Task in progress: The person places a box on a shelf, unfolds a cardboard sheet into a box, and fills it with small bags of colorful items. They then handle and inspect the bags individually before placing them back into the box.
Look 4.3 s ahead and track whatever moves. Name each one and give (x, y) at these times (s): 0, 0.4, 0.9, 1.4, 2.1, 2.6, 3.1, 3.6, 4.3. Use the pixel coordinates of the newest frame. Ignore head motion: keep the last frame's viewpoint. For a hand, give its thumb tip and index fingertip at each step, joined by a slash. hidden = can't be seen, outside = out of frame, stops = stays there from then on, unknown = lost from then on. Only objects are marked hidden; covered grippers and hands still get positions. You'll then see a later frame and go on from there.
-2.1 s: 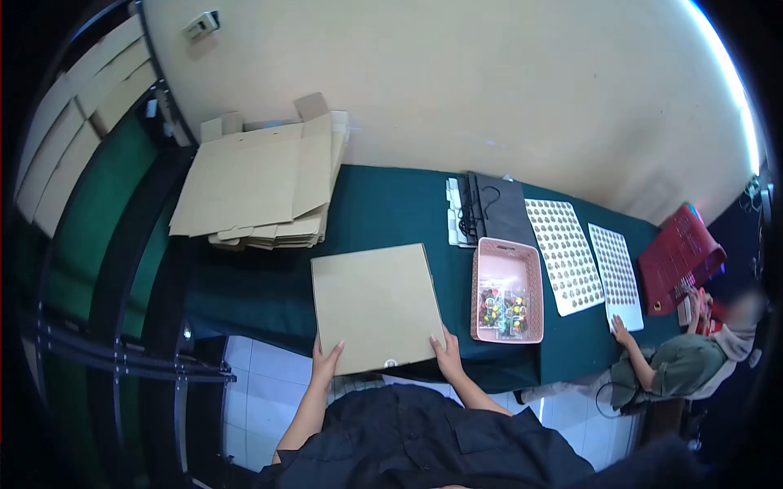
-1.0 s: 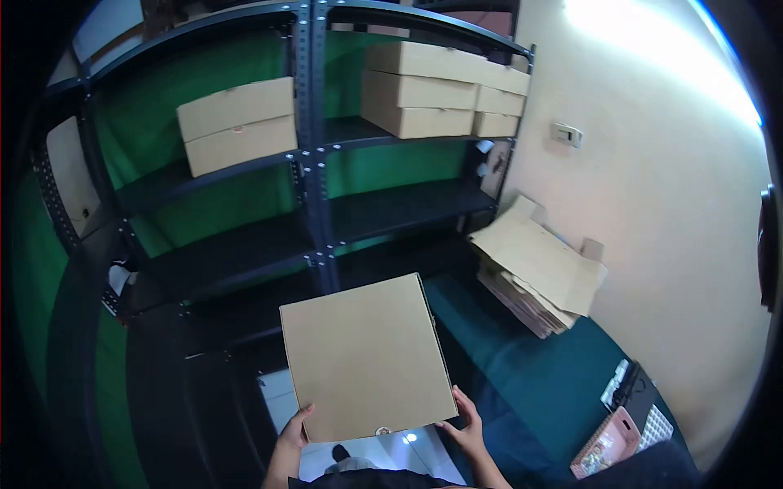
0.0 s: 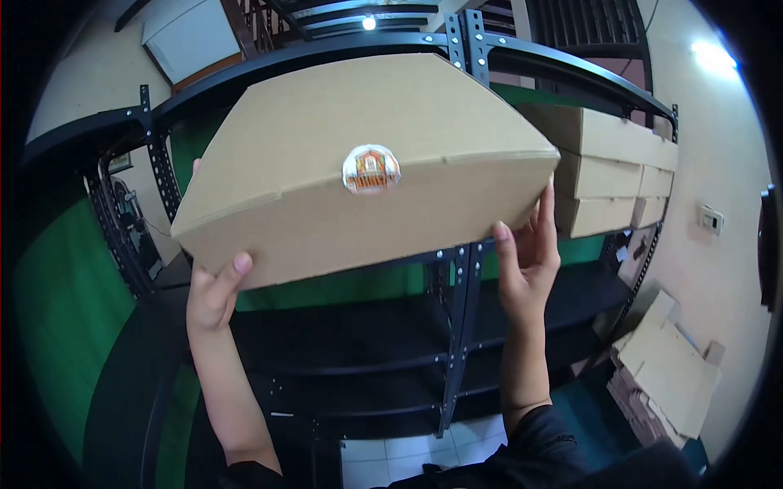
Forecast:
closed cardboard box with sticker: (367, 171) (358, 128) (355, 128) (362, 128) (410, 124) hidden hidden hidden hidden
left hand: (243, 259)/(229, 211) (288, 139)/(275, 142) (281, 167)/(276, 160) (305, 191)/(277, 171) (487, 399)/(496, 391) (592, 403)/(599, 396) (627, 350)/(625, 343) (624, 364)/(619, 353) unknown
right hand: (500, 224)/(544, 178) (444, 151)/(446, 123) (437, 171)/(435, 142) (429, 176)/(434, 146) outside unknown

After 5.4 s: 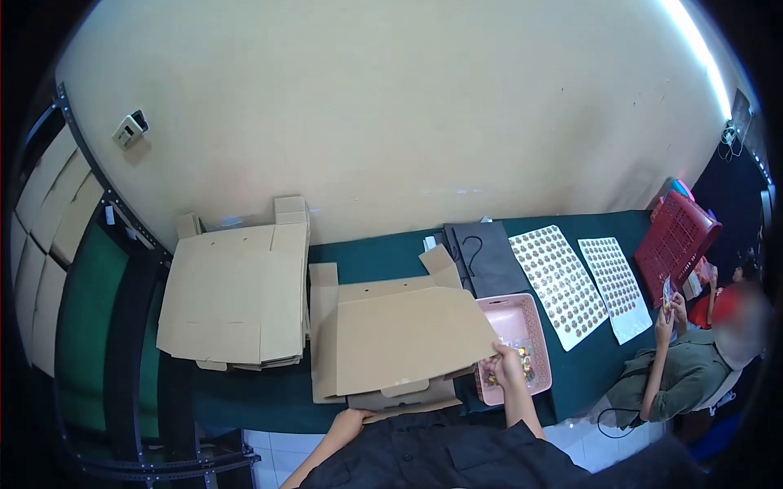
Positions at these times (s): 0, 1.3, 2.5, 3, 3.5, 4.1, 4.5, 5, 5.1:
foldable cardboard box blank: (398, 336) (382, 300) (387, 300) (387, 303) (389, 304) (387, 301) stops
left hand: (360, 422)/(375, 413) (368, 380)/(365, 376) (338, 394)/(328, 382) (340, 374)/(326, 352) (352, 295)/(351, 287) (359, 288)/(337, 266) (341, 298)/(328, 275) (336, 286)/(329, 260) (334, 284)/(330, 257)
right hand: (490, 349)/(482, 351) (444, 291)/(450, 273) (427, 389)/(429, 369) (417, 381)/(427, 384) (420, 375)/(428, 382) (418, 375)/(427, 383) (420, 384)/(429, 389) (417, 393)/(421, 393) (418, 394)/(420, 393)

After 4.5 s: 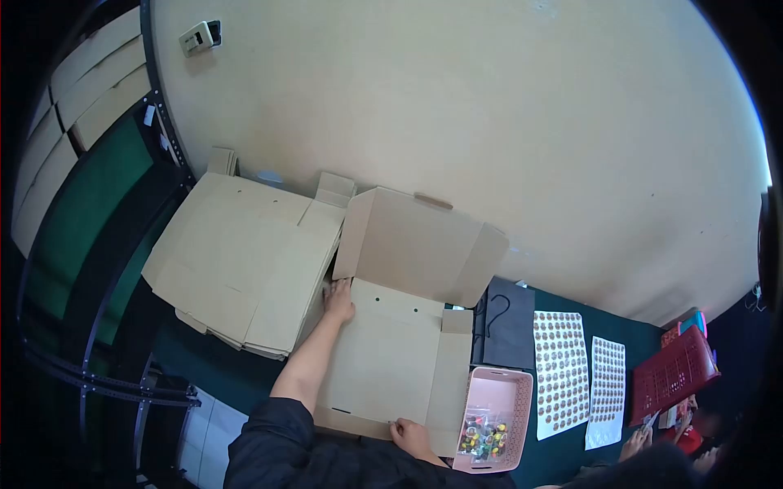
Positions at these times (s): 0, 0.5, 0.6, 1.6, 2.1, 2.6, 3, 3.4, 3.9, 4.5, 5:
foldable cardboard box blank: (394, 324) (397, 322) (397, 322) (400, 315) (402, 311) (403, 311) (400, 313) (395, 315) (397, 320) (400, 328) (404, 325)
left hand: (351, 304)/(348, 276) (350, 289)/(355, 260) (349, 287)/(357, 258) (356, 274)/(359, 263) (360, 281)/(360, 264) (364, 282)/(352, 263) (345, 325)/(327, 287) (307, 380)/(295, 352) (321, 391)/(323, 380) (315, 407)/(332, 387) (322, 400)/(335, 394)
right hand: (394, 423)/(400, 430) (387, 430)/(390, 429) (387, 431)/(389, 429) (386, 427)/(383, 425) (376, 433)/(374, 427) (378, 427)/(376, 425) (377, 427)/(377, 424) (374, 432)/(377, 429) (371, 442)/(367, 432) (388, 441)/(378, 426) (471, 412)/(472, 404)

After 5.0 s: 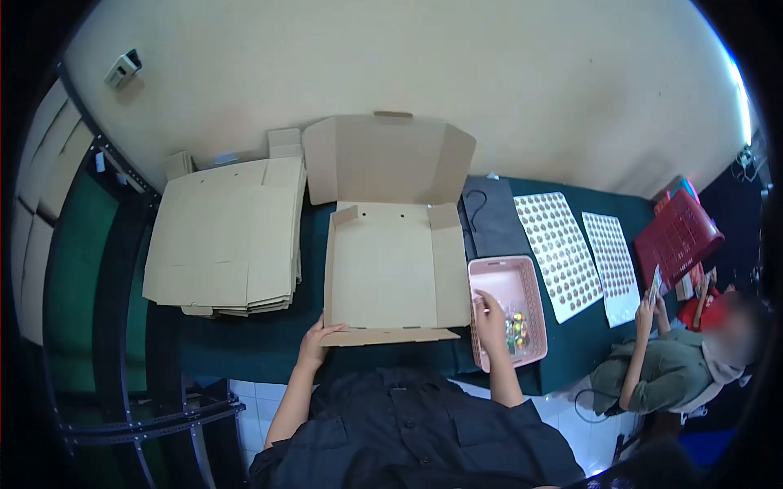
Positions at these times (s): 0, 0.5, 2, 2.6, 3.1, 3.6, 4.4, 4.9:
clear bag of colorful items: hidden hidden hidden hidden hidden hidden (511, 320) (448, 320)
left hand: (337, 337)/(346, 327) (336, 333)/(344, 324) (340, 336)/(341, 325) (353, 328)/(350, 320) (352, 346)/(352, 337) (351, 319)/(343, 300) (361, 328)/(361, 303) (441, 323)/(446, 316)
right hand: (477, 302)/(476, 294) (464, 321)/(460, 315) (455, 317)/(446, 306) (419, 330)/(414, 309) (416, 345)/(414, 338) (451, 332)/(452, 321) (505, 330)/(516, 324) (454, 330)/(448, 322)

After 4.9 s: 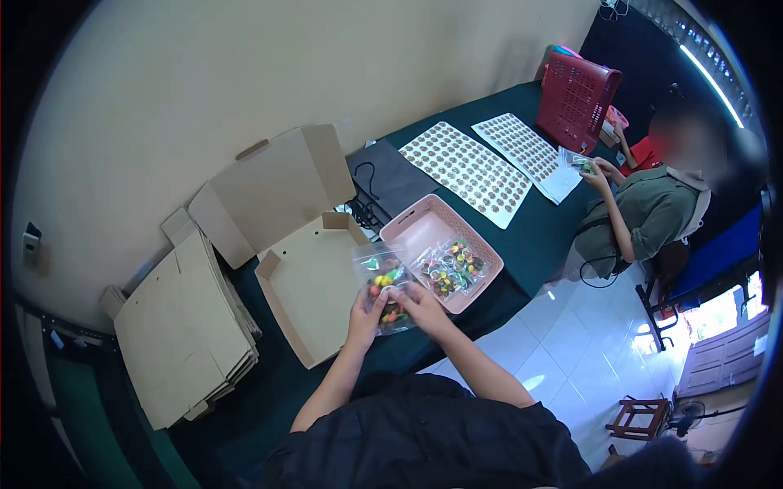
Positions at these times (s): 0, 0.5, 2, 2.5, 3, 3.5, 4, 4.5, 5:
clear bag of colorful items: (385, 289) (342, 304) (314, 306) (332, 313) (321, 323) (311, 327) (321, 339) (331, 340) (304, 339)
left hand: (381, 295)/(384, 285) (334, 305)/(342, 304) (304, 310)/(314, 306) (343, 326)/(330, 311) (316, 331)/(315, 321) (314, 336)/(310, 325) (331, 353)/(320, 331) (301, 338)/(309, 328) (300, 335)/(295, 318)
right hand: (394, 293)/(387, 290) (346, 309)/(342, 308) (320, 302)/(318, 310) (335, 309)/(333, 314) (322, 326)/(320, 327) (316, 327)/(311, 327) (315, 316)/(314, 317) (319, 316)/(313, 324) (310, 327)/(302, 309)

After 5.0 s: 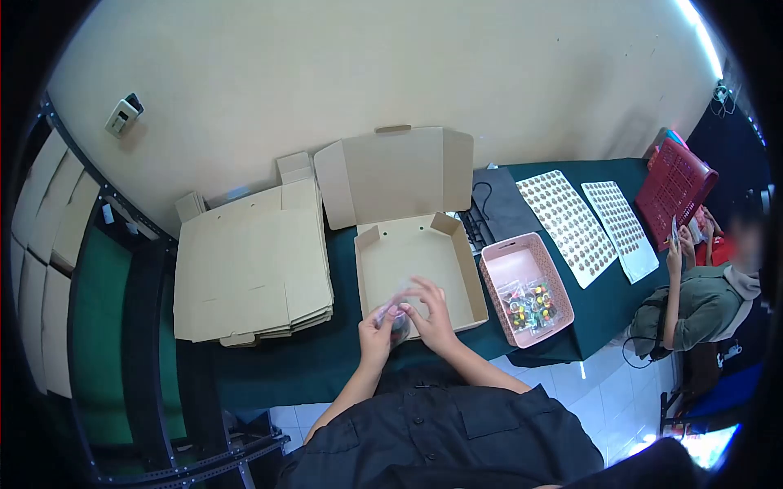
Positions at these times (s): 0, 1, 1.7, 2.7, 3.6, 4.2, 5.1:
clear bag of colorful items: (396, 315) (408, 322) (397, 313) (396, 321) (395, 301) (417, 308) (405, 292)
left hand: (396, 310)/(393, 294) (405, 312)/(395, 291) (392, 311)/(398, 306) (381, 297)/(389, 301) (399, 311)/(393, 298) (381, 293)/(379, 279) (374, 310)/(370, 296)
right hand: (408, 306)/(408, 288) (423, 296)/(413, 286) (412, 306)/(404, 294) (407, 295)/(397, 299) (401, 296)/(406, 283) (444, 278)/(432, 284) (414, 290)/(413, 295)

